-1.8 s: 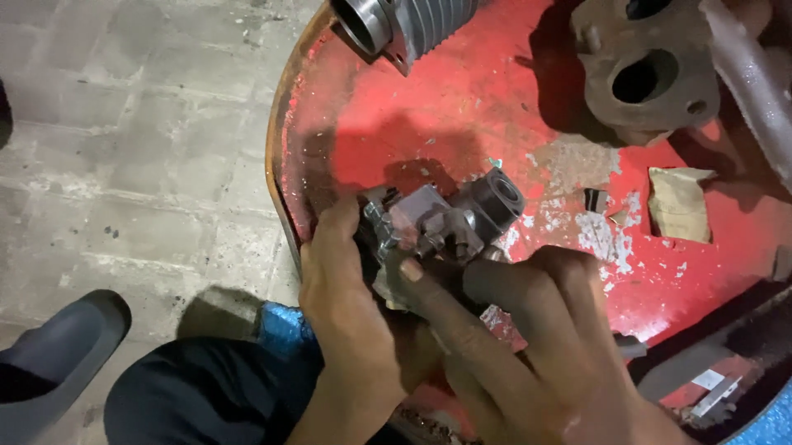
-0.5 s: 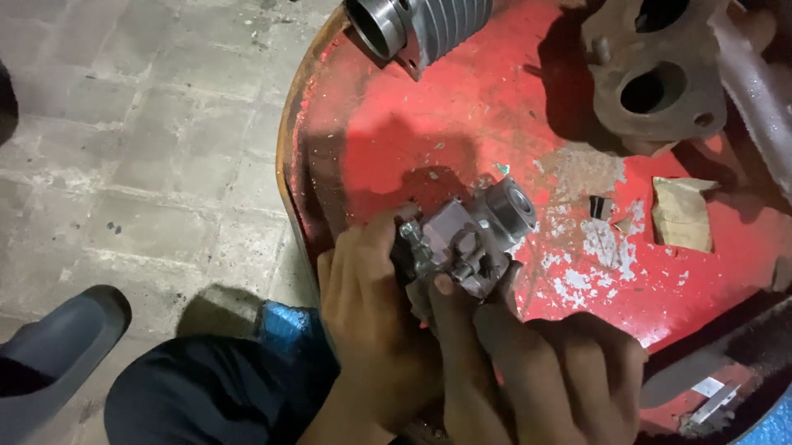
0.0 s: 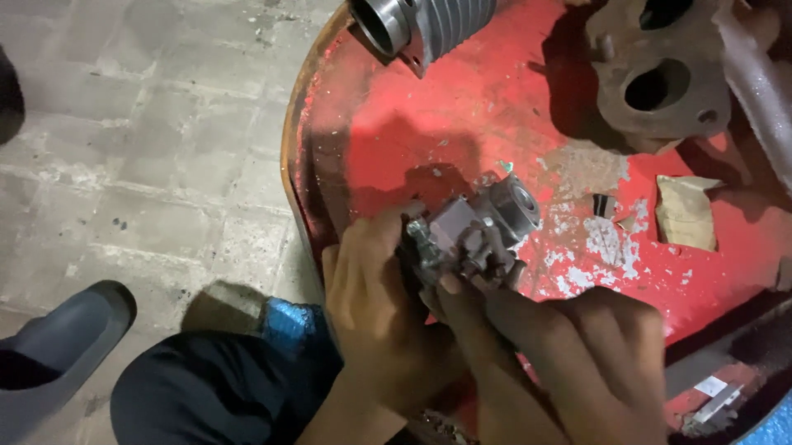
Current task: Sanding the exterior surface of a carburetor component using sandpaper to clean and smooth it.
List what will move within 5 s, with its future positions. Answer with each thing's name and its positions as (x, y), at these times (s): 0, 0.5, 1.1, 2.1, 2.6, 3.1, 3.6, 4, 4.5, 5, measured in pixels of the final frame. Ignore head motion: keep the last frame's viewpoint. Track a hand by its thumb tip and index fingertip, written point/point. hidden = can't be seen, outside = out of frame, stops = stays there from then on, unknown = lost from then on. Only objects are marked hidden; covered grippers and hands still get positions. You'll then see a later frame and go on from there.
grey metal carburetor: (458, 240) (459, 241) (468, 240) (484, 250) (486, 261) (463, 265) (459, 263) (462, 274) (470, 273) (470, 267)
small folded grey sandpaper piece: (432, 299) (435, 321) hidden (465, 335) (641, 185) (592, 174) (626, 247) (607, 326) (599, 351) (593, 357)
left hand: (453, 278)/(412, 215) (442, 285)/(416, 210) (451, 268)/(426, 229) (487, 294)/(437, 222) (535, 300)/(474, 219) (472, 285)/(493, 232) (553, 260)/(556, 243) (527, 292)/(527, 223) (544, 311)/(542, 263) (533, 322)/(542, 249)
right hand: (471, 327)/(449, 276) (512, 306)/(445, 303) (489, 316)/(437, 265) (513, 306)/(474, 306) (667, 185)/(686, 184) (593, 184)/(622, 175) (620, 238)/(627, 240) (599, 339)/(590, 312) (577, 346)/(592, 342) (574, 321)/(562, 339)

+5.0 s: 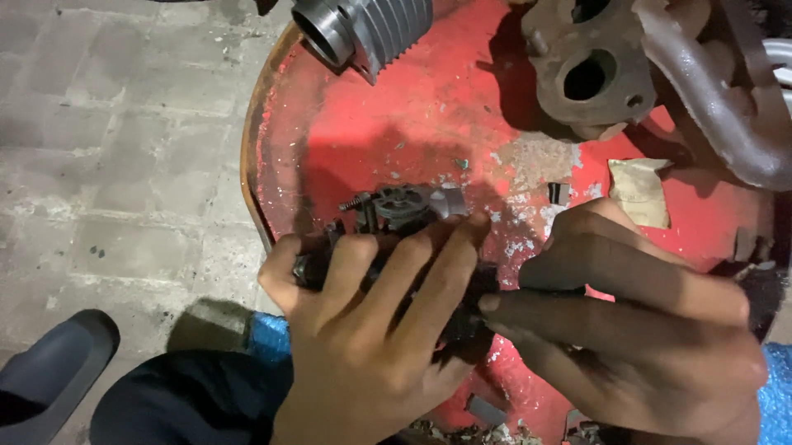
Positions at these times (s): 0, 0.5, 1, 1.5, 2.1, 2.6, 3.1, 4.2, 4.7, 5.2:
small folded grey sandpaper piece: (520, 328) (498, 308) (507, 311) (539, 322) (554, 324) (552, 324) (561, 324) (629, 275) (579, 279) (503, 294)
left hand: (463, 300)/(467, 231) (471, 300)/(451, 216) (455, 302)/(458, 220) (473, 303)/(468, 244) (468, 304)/(470, 241) (469, 305)/(468, 237) (473, 302)/(477, 238) (492, 294)/(483, 244) (487, 297)/(477, 252) (479, 304)/(460, 234)
right hand: (502, 296)/(492, 313) (517, 307)/(514, 303) (499, 312)/(508, 311) (486, 304)/(515, 290) (491, 308)/(515, 293) (506, 314)/(526, 310) (506, 314)/(521, 309) (562, 295)/(570, 261) (610, 283)/(548, 275) (516, 292)/(509, 300)

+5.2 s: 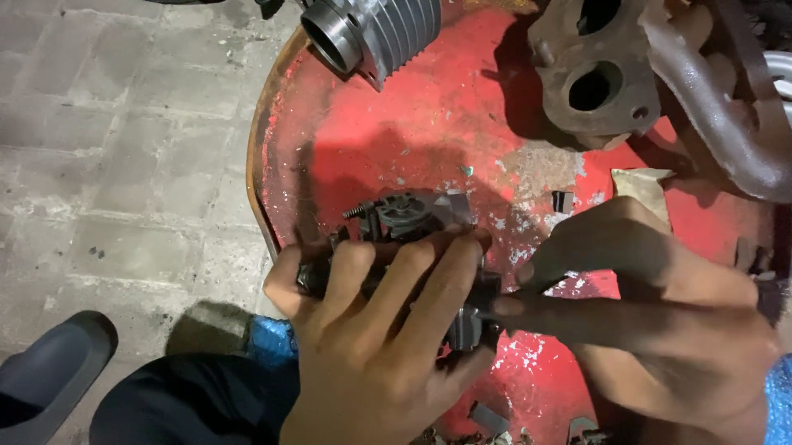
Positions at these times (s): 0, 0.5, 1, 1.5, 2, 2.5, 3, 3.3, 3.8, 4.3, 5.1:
grey metal carburetor: (405, 262) (402, 263) (402, 261) (397, 260) (389, 256) (391, 259) (394, 268) (395, 262) (400, 265) stops
small folded grey sandpaper piece: (510, 300) (497, 311) (496, 297) (498, 273) (494, 250) (511, 253) (512, 250) (483, 334) (501, 327) (520, 287) (517, 259)
left hand: (485, 310)/(468, 240) (486, 304)/(460, 236) (487, 298)/(458, 235) (492, 301)/(442, 230) (479, 291)/(430, 217) (487, 300)/(439, 226) (485, 292)/(450, 231) (465, 302)/(459, 248) (481, 297)/(469, 246) (486, 290)/(466, 246) (495, 294)/(453, 227)
right hand: (522, 298)/(515, 306) (524, 325)/(501, 318) (515, 290)/(493, 307) (492, 271)/(511, 270) (532, 253)/(509, 241) (529, 222)/(516, 243) (543, 207)/(523, 247) (525, 309)/(480, 327) (536, 304)/(500, 325) (546, 255)/(521, 280) (536, 227)/(520, 262)

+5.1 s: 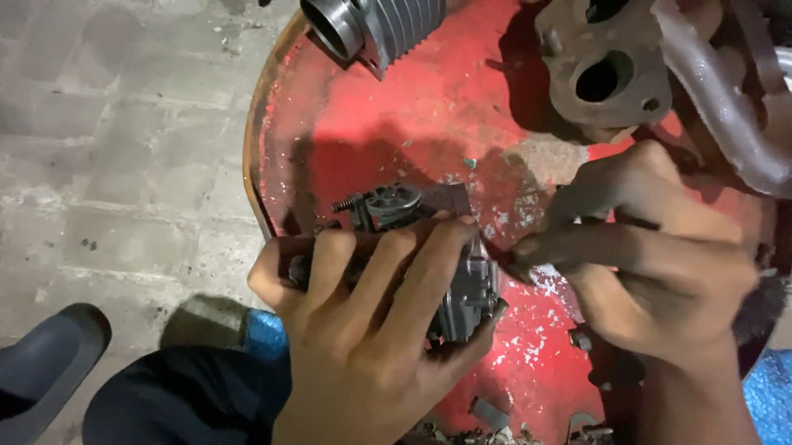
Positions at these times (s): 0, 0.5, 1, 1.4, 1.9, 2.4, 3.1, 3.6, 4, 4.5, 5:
grey metal carburetor: (402, 260) (410, 264) (416, 261) (405, 247) (409, 252) (406, 250) (412, 249) stops
small folded grey sandpaper piece: (522, 253) (525, 247) (550, 282) (510, 280) (513, 285) (499, 285) (506, 275) (511, 276) (504, 279) (514, 277) (568, 242)
left hand: (500, 290)/(458, 220) (517, 321)/(471, 209) (490, 296)/(486, 222) (496, 299)/(455, 214) (471, 317)/(471, 225) (459, 299)/(465, 221) (472, 321)/(452, 230) (476, 315)/(459, 231) (477, 306)/(469, 231) (476, 307)/(468, 223) (505, 297)/(471, 218)
right hand: (543, 221)/(525, 257) (570, 210)/(545, 240) (601, 262)/(585, 265) (557, 274)/(535, 275) (570, 274)/(529, 273) (556, 302)/(515, 283) (546, 288)/(510, 277) (533, 279)/(515, 275) (548, 313)/(517, 280) (566, 296)/(531, 274) (606, 232)/(580, 233)

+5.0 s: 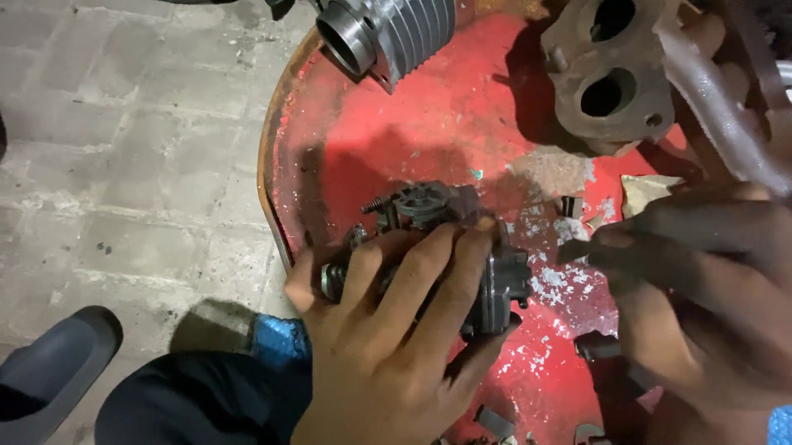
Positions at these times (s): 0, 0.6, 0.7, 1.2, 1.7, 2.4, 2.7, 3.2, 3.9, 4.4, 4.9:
grey metal carburetor: (426, 253) (430, 254) (430, 255) (440, 257) (439, 253) (441, 256) (445, 257) (444, 252) (440, 249) (427, 241) (443, 232)
small folded grey sandpaper piece: (574, 252) (514, 281) (524, 286) (535, 295) (536, 297) (527, 291) (534, 293) (530, 293) (553, 250) (516, 230) (516, 218)
left hand: (513, 304)/(481, 227) (479, 307)/(485, 243) (493, 320)/(492, 236) (508, 297)/(499, 249) (497, 300)/(504, 248) (513, 300)/(512, 239) (505, 298)/(507, 253) (510, 297)/(507, 254) (517, 305)/(500, 231) (488, 302)/(471, 229) (496, 299)/(452, 224)
right hand: (612, 242)/(586, 243) (549, 255)/(513, 281) (585, 280)/(543, 286) (586, 275)/(544, 293) (579, 280)/(543, 293) (572, 282)/(539, 288) (584, 290)/(540, 292) (578, 292)/(541, 291) (581, 237)/(560, 248) (532, 225)/(548, 228) (503, 220)/(520, 203)

